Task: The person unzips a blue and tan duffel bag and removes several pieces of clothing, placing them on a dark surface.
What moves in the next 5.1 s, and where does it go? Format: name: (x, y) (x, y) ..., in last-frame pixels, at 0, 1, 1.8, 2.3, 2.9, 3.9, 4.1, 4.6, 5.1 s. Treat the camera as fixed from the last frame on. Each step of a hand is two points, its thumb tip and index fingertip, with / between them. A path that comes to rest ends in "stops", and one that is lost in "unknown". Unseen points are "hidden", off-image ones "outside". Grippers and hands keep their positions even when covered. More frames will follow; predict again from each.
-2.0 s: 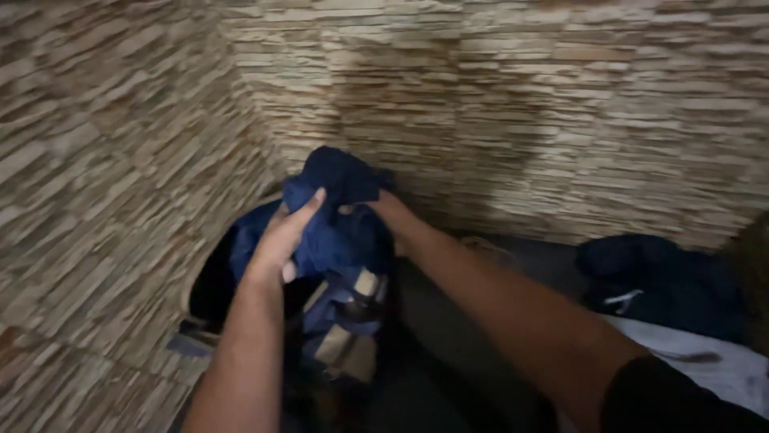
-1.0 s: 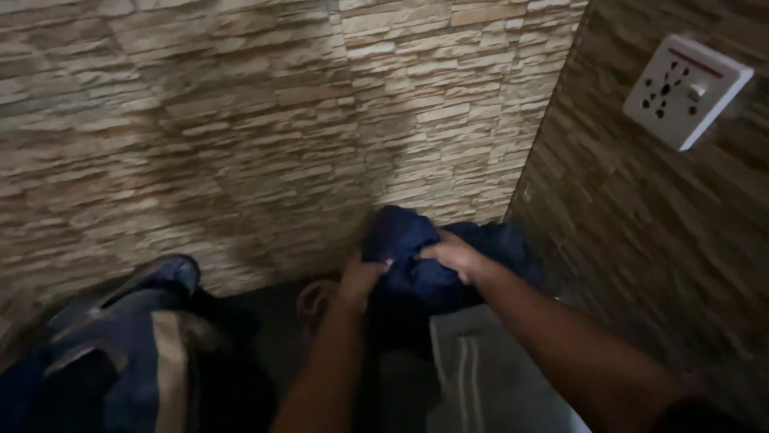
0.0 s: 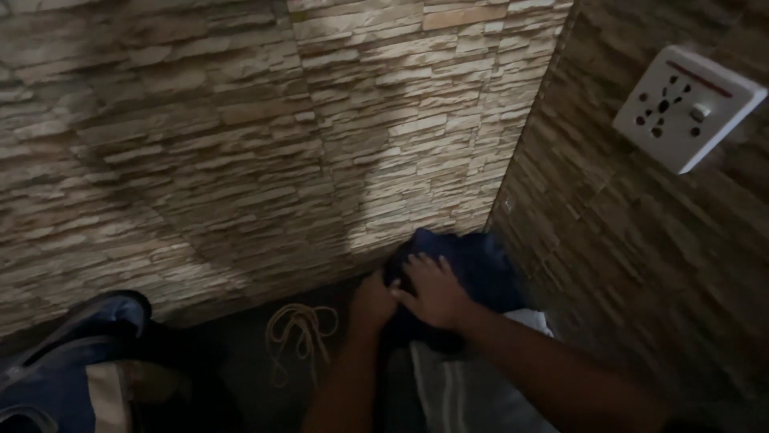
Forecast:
navy blue garment: (435, 274) (404, 280) stops
left hand: (396, 280)/(381, 266) outside outside outside outside outside outside outside outside
right hand: (396, 293)/(406, 264) outside outside outside outside outside outside outside outside

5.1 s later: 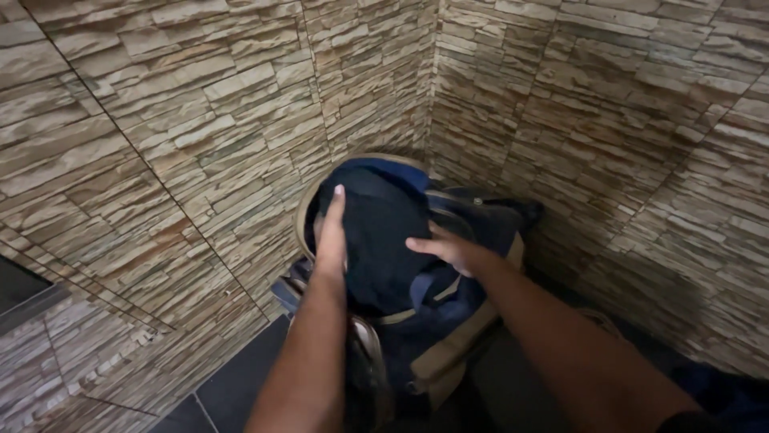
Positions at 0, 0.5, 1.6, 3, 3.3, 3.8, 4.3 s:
black garment: (382, 241) (385, 257) (383, 236) (390, 245) (380, 253) (386, 256) (382, 251)
left hand: (339, 190)/(346, 203) (356, 214)/(343, 220) (356, 218)/(335, 212) (359, 233)/(356, 201) (342, 246)/(342, 213) (371, 245)/(364, 231) (364, 229)/(350, 241)
right hand: (409, 241)/(413, 226) (418, 244)/(410, 230) (415, 228)/(438, 190) (437, 213)/(450, 201) (417, 245)/(435, 230) (424, 265)/(429, 243) (412, 265)/(418, 226)

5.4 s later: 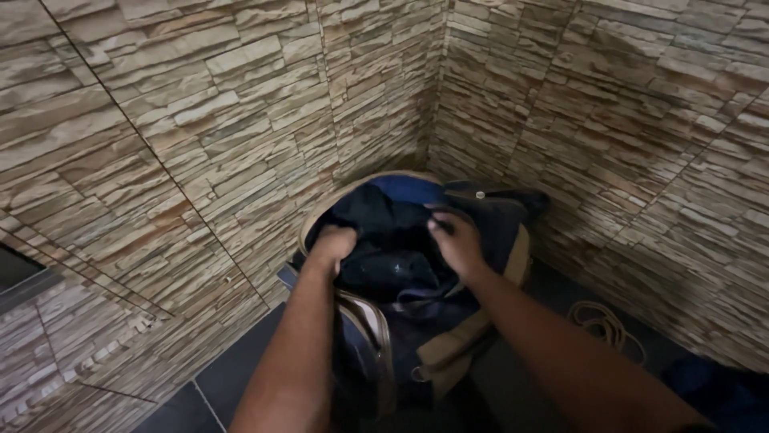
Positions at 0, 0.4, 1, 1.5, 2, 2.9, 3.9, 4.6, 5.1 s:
black garment: (387, 244) (393, 242) (413, 242) (426, 237) (423, 245) (420, 253) (486, 253) (663, 373) (683, 429)
left hand: (353, 236)/(356, 237) (366, 226)/(349, 231) (384, 205)/(396, 220) (422, 208)/(404, 190) (382, 197)/(378, 201) (388, 215)/(402, 232) (453, 211)/(464, 209) (695, 326)/(632, 307) (645, 391)/(647, 370)
right hand: (432, 215)/(427, 215) (426, 240)/(430, 238) (410, 218)/(403, 237) (442, 220)/(451, 206) (473, 210)/(468, 198) (478, 249)/(465, 230) (593, 213)/(543, 210) outside/(735, 384) outside

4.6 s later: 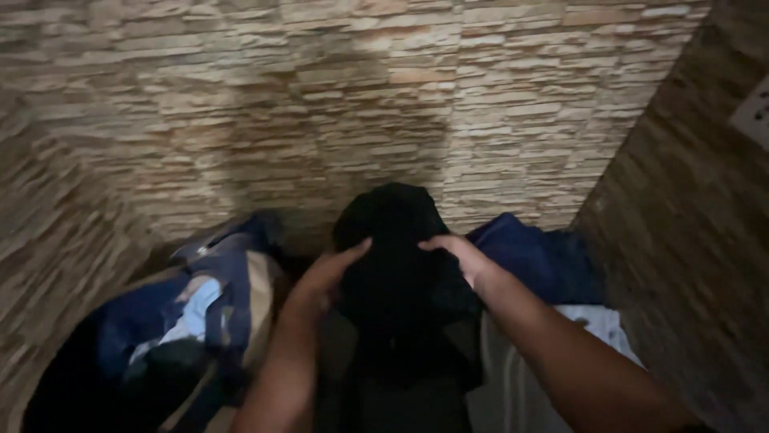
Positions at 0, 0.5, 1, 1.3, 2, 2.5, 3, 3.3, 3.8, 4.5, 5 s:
black garment: (399, 271) (448, 289) (444, 290) (430, 255) stops
dark gray-green garment: (168, 367) (168, 367) (168, 367) (168, 367) (168, 367) (168, 367) (168, 367) (178, 378) (162, 381) (174, 368) (131, 349)
left hand: (361, 237)/(350, 246) (406, 288)/(404, 273) (416, 291)/(414, 252) (380, 264)/(374, 256) (158, 363)/(143, 349) (190, 401)/(136, 388) (109, 374)/(103, 359) (117, 361)/(111, 349) (120, 350)/(111, 336) (155, 363)/(130, 332) (72, 328)/(101, 320)
right hand: (421, 244)/(410, 251) (458, 270)/(467, 220) (426, 287)/(421, 261) (377, 271)/(376, 253) (178, 364)/(171, 355) (187, 402)/(181, 383) (200, 377)/(207, 363) (210, 387)/(215, 376) (149, 389)/(148, 369) (141, 326)/(143, 321) (103, 337)/(109, 326)

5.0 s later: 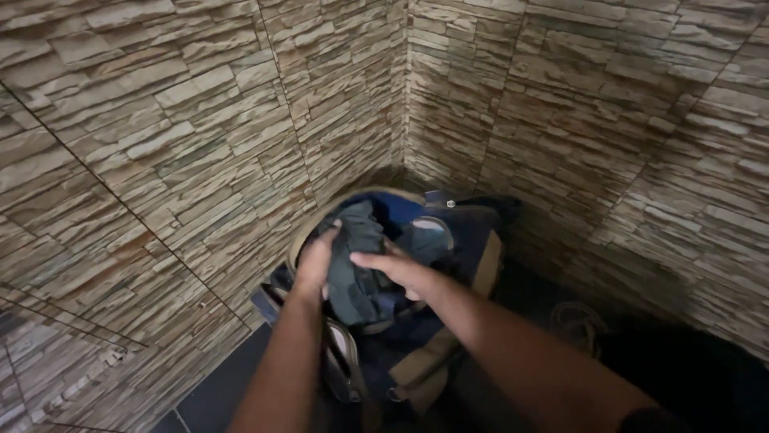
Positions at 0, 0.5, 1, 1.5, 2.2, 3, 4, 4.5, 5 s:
dark gray-green garment: (358, 267) (366, 267) (380, 269) (385, 283) (451, 271) (605, 356) (719, 415) (688, 392) (682, 389)
left hand: (337, 224)/(352, 228) (359, 237)/(357, 244) (364, 244)/(365, 239) (381, 265)/(368, 259) (479, 303)/(466, 275) outside outside outside/(752, 401) outside/(762, 404)
right hand: (359, 253)/(357, 239) (375, 239)/(366, 235) (389, 260)/(386, 242) (416, 255)/(402, 273) (543, 310)/(500, 291) outside outside outside outside

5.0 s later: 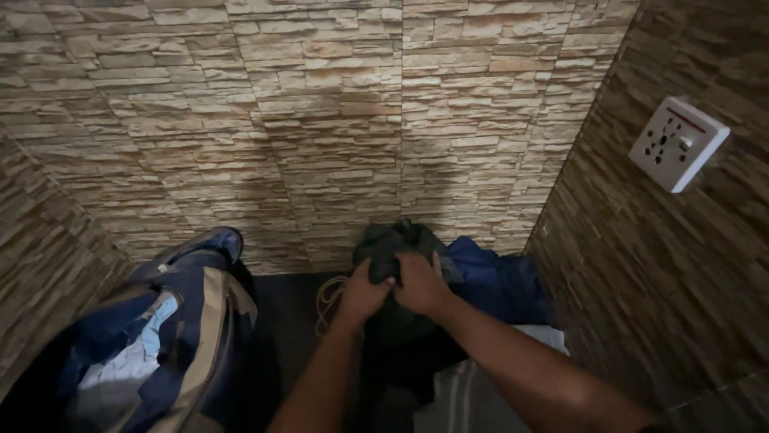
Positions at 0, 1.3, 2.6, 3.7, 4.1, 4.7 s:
dark gray-green garment: (396, 274) (415, 246) stops
white cloth: (111, 379) (111, 379) hidden (90, 347) (82, 341) (89, 325)
left hand: (393, 279)/(368, 256) (100, 405)/(89, 396) (0, 335)/outside (59, 344)/(57, 332) (28, 336)/(20, 329) (19, 330)/outside
right hand: (395, 285)/(398, 253) (123, 414)/(98, 402) (115, 372)/(89, 362) (87, 319)/(89, 323) (77, 367)/(65, 324) (58, 318)/(57, 299)

